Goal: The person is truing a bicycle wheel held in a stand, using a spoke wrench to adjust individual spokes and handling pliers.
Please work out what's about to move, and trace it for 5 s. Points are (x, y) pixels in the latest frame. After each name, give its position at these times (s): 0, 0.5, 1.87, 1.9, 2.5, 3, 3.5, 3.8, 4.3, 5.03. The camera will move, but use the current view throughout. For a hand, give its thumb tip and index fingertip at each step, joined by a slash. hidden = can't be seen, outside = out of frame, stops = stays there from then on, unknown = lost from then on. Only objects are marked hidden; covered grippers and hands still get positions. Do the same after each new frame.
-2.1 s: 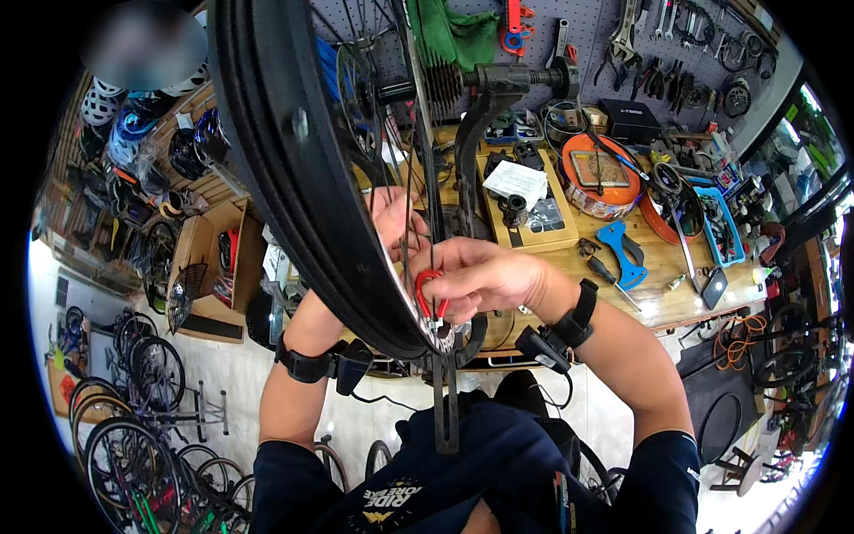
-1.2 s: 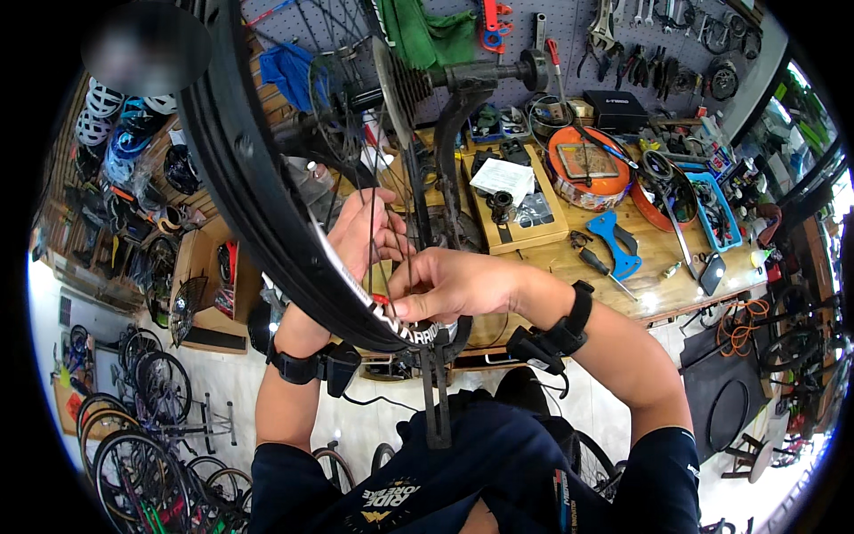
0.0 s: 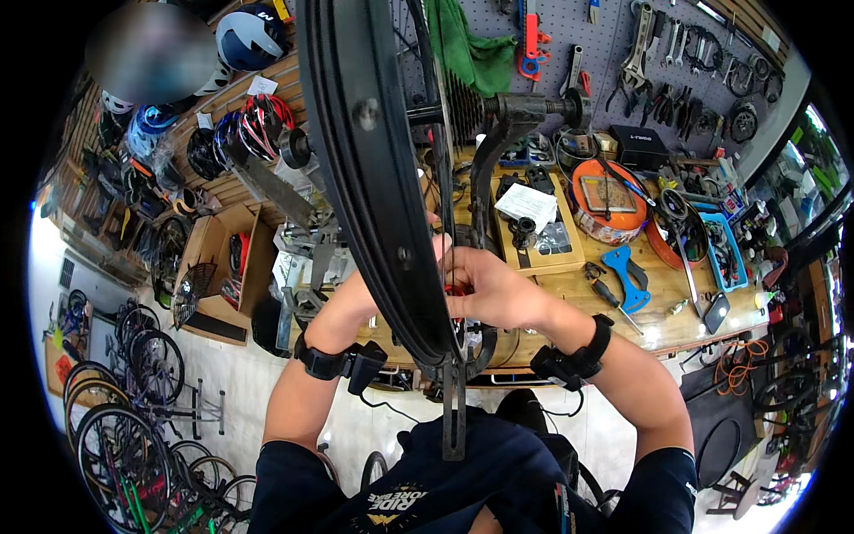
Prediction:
black spoked bicycle wheel: (387, 180) (386, 170) (350, 176) (350, 176) (345, 175) (341, 179) (343, 165) (354, 160) (372, 155) (361, 169)
red spoke wrench: (455, 290) (457, 305) (504, 285) (503, 287) (479, 293) (459, 292) (449, 295) (450, 306) (449, 294) (444, 298)
left hand: (439, 237)/(435, 225) (442, 229)/(442, 218) (447, 253)/(448, 228) (448, 254)/(448, 228) (427, 245)/(431, 221) (438, 258)/(436, 225) (442, 264)/(442, 227) (440, 267)/(441, 227) (438, 262)/(439, 236) (432, 249)/(443, 227)
right hand: (427, 303)/(434, 297) (452, 305)/(433, 312) (494, 285)/(495, 280) (492, 286)/(495, 282) (469, 304)/(467, 294) (449, 302)/(443, 300) (441, 311)/(441, 304) (440, 306)/(440, 311) (423, 310)/(425, 303) (423, 307)/(430, 313)

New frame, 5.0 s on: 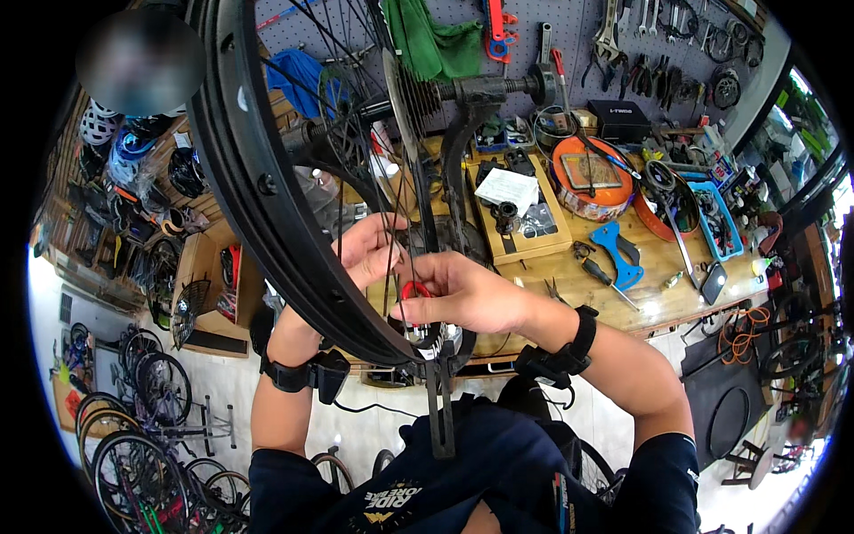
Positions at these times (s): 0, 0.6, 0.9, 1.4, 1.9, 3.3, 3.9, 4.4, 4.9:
black spoked bicycle wheel: (320, 174) (323, 174) (320, 169) (320, 173) (304, 184) (311, 186) (310, 191) (302, 179) (301, 182)
red spoke wrench: (415, 295) (419, 304) (420, 292) (423, 295) (424, 286) (479, 274) (482, 279) (450, 281) (443, 287)
left hand: (397, 246)/(411, 223) (399, 248)/(412, 224) (407, 257)/(411, 231) (409, 257)/(410, 232) (410, 254)/(418, 242) (410, 266)/(391, 220) (353, 244)/(387, 215) (383, 246)/(383, 223) (402, 247)/(416, 240)
right hand: (393, 306)/(404, 311) (411, 303)/(403, 310) (407, 301)/(432, 290) (411, 306)/(425, 302) (406, 305)/(415, 299) (481, 273)/(473, 267) (479, 280)/(472, 273) (440, 296)/(442, 290) (434, 298)/(439, 302)

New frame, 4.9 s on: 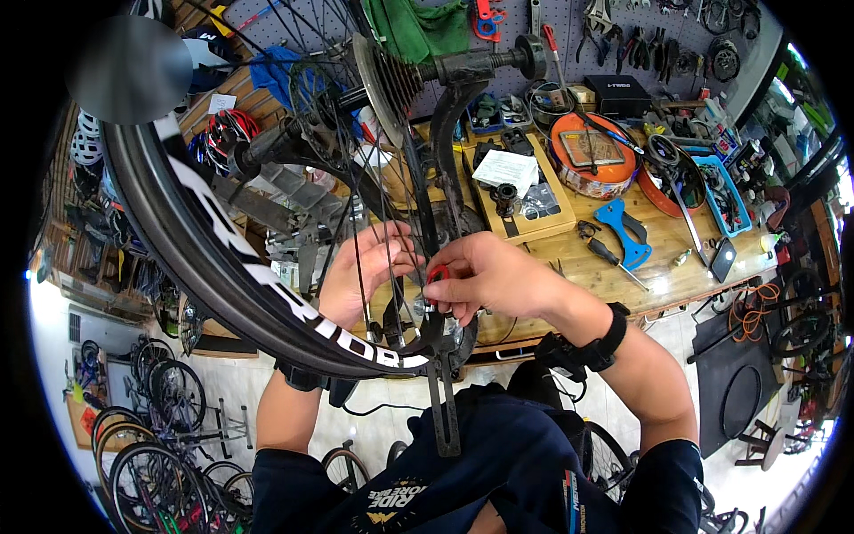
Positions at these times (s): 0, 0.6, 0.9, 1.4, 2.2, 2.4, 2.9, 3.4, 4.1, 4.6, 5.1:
black spoked bicycle wheel: (283, 180) (287, 182) (297, 162) (326, 145) (346, 131) (354, 131) (348, 167) (335, 177) (309, 171) (298, 170) (299, 162)
red spoke wrench: (438, 279) (428, 279) (422, 283) (422, 282) (435, 279) (434, 279) (430, 277) (425, 294) (418, 291) (409, 297) (407, 300)
right hand: (428, 291)/(435, 295) (414, 299)/(424, 293) (408, 303)/(417, 290) (407, 307)/(404, 304) (397, 300)/(399, 296) (419, 300)/(403, 298) (401, 301)/(419, 296) (416, 289)/(413, 294) (419, 287)/(427, 294) (407, 287)/(408, 287) (400, 290)/(399, 287)

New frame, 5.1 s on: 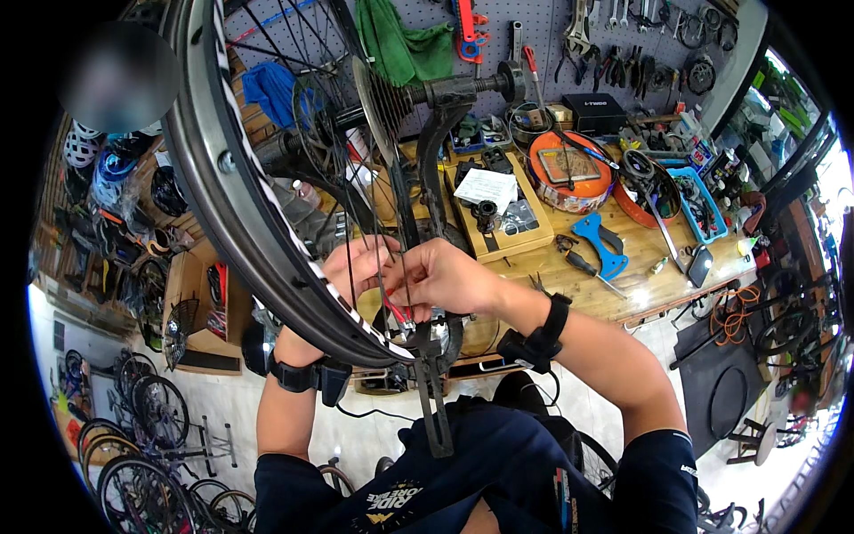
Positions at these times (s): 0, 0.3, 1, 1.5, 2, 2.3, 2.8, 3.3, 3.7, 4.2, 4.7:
black spoked bicycle wheel: (296, 176) (292, 176) (303, 180) (325, 165) (344, 171) (330, 181) (309, 200) (299, 203) (297, 219) (290, 209) (275, 216)
red spoke wrench: (396, 308) (387, 310) (393, 305) (399, 301) hidden hidden hidden (396, 283) (520, 276) (537, 294) (527, 296)
left hand: (375, 247)/(396, 250) (368, 249)/(389, 250) (374, 256)/(392, 249) (370, 264)/(387, 244) (385, 339)/(382, 300) (373, 327)/(371, 309) (327, 329)/(327, 313) (349, 296)/(342, 260) (308, 334)/(378, 277) (352, 262)/(379, 251) (299, 305)/(331, 224)
right hand: (389, 299)/(388, 297) (388, 302)/(384, 299) (403, 301)/(389, 293) (374, 319)/(368, 295) (396, 325)/(392, 308) (409, 328)/(395, 309) (384, 329)/(382, 313) (402, 269)/(404, 272) (533, 260)/(524, 274) (523, 302)/(530, 301) (518, 307)/(516, 296)

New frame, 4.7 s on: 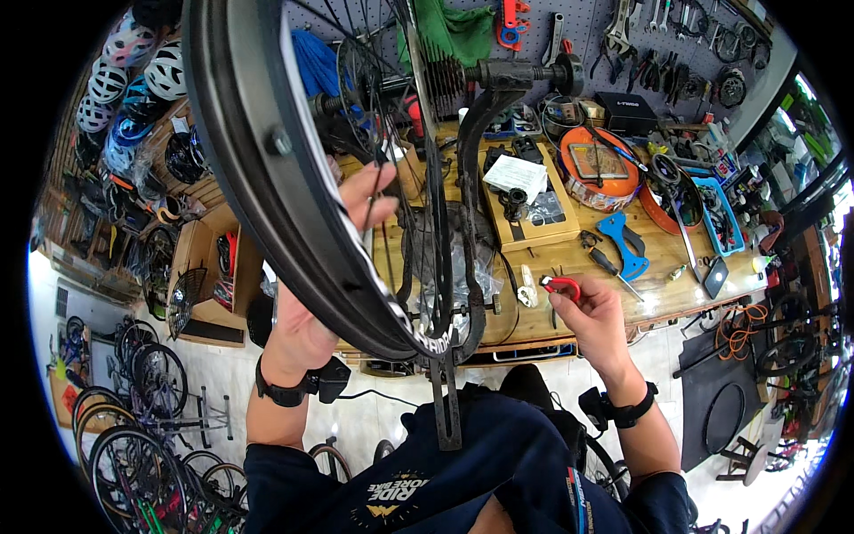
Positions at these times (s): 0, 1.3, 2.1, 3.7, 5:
black spoked bicycle wheel: (323, 171) (311, 178) (314, 166) (350, 149) (318, 167)
red spoke wrench: (563, 288) (527, 290) (445, 276) (436, 275) (490, 254)
left hand: (344, 276)/(384, 188) (403, 308)/(413, 250) (421, 238)/(432, 229) (418, 237)/(427, 237) (417, 218)/(424, 208)
right hand: (554, 299)/(552, 287) (531, 286)/(513, 275) (451, 268)/(435, 269) (422, 298)/(424, 293) (475, 253)/(482, 260)

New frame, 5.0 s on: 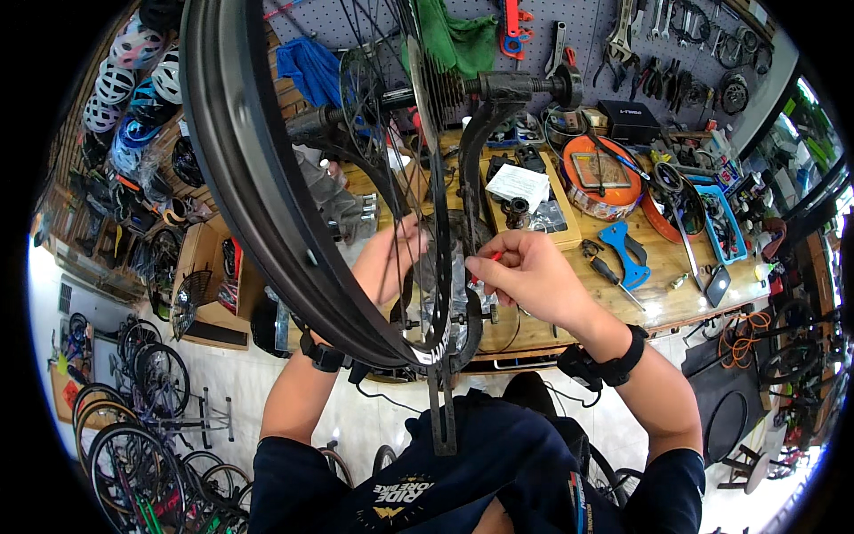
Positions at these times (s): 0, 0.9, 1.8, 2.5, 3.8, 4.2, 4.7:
black spoked bicycle wheel: (323, 176) (317, 172) (317, 176) (335, 168) (361, 135) (361, 112) (354, 81)
red spoke wrench: (488, 264) (450, 278) (445, 289) (446, 285) (431, 298) (428, 304) (413, 307)
left hand: (419, 227)/(427, 218) (412, 232)/(428, 229) (418, 236)/(430, 236) (419, 237)/(432, 231) (416, 239)/(435, 235) (407, 234)/(430, 231) (357, 348)/(340, 286)
right hand: (474, 263)/(481, 269) (437, 291)/(446, 288) (433, 294)/(442, 303) (432, 300)/(443, 300) (434, 314)/(417, 309) (429, 323)/(417, 319) (404, 309)/(419, 314)

